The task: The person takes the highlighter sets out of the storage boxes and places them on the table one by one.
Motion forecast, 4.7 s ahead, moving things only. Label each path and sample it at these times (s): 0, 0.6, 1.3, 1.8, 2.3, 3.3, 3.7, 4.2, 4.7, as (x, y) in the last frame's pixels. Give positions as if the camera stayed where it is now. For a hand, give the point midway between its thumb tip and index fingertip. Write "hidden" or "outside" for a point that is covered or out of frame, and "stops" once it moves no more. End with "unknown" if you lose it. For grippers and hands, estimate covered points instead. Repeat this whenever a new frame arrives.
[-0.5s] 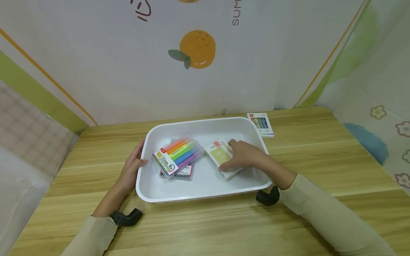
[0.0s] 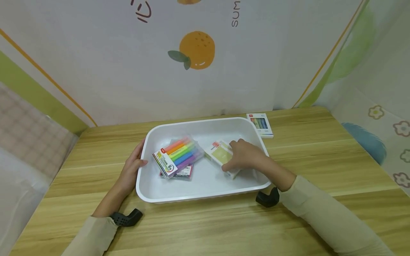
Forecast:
white and pale yellow highlighter box: (224, 158) (223, 157) (223, 157) (224, 157) (224, 157) (224, 157) (226, 157) (228, 151) (235, 142)
right hand: (224, 157) (226, 158) (224, 156) (222, 152) (220, 151) (220, 148) (221, 147) (224, 141) (232, 132)

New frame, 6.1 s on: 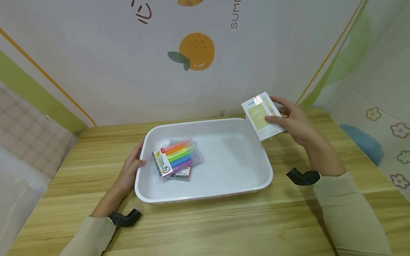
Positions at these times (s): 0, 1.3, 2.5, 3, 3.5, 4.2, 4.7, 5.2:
white and pale yellow highlighter box: (263, 117) (281, 110) (284, 117) (284, 121) (284, 123) (280, 123) stops
right hand: (264, 107) (284, 102) (287, 110) (287, 113) (287, 115) (284, 117) stops

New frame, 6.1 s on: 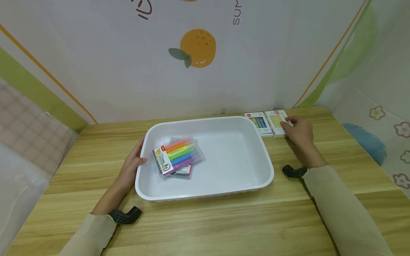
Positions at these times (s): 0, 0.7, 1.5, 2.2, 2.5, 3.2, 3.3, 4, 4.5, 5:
right hand: (282, 120) (284, 116) (272, 109) (246, 121) (233, 127) (206, 129) (202, 130) (194, 140) (194, 151) (192, 156)

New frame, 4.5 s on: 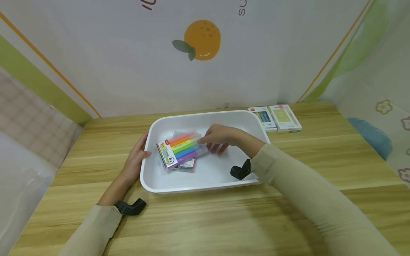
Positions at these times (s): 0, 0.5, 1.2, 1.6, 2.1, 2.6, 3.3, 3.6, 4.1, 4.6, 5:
clear pack of rainbow highlighters: (182, 150) (182, 150) (184, 148) (186, 147) (186, 145) (187, 145) (188, 140) (188, 140) (187, 139) (189, 136) (195, 128)
right hand: (198, 146) (196, 151) (198, 143) (198, 143) (196, 142) (198, 140) (197, 132) (196, 130) (196, 129) (197, 125) (204, 118)

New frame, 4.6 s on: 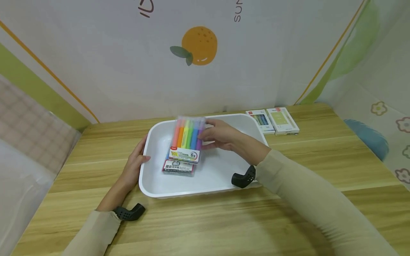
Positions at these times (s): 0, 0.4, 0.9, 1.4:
clear pack of rainbow highlighters: (188, 139) (193, 132) (208, 118) (229, 106)
right hand: (195, 129) (202, 122) (218, 108) (237, 97)

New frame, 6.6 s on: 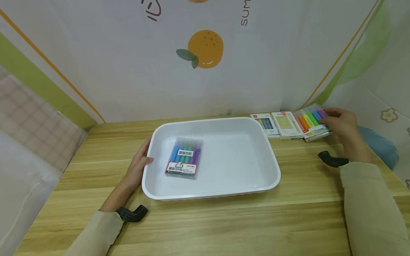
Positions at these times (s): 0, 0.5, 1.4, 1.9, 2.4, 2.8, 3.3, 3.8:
white and pale yellow highlighter box: (287, 124) (287, 125) (287, 124) (286, 124) (283, 123) (279, 123) (273, 123) (267, 123)
clear pack of rainbow highlighters: (313, 122) (311, 123) (311, 123) (310, 123) (306, 122) (302, 122) (297, 122) (291, 122)
white highlighter box with dark window: (265, 125) (265, 125) (264, 125) (264, 125) (261, 124) (257, 123) (250, 119) (243, 118)
right hand: (318, 114) (318, 116) (316, 118) (316, 117) (313, 117) (309, 117) (301, 118) (295, 118)

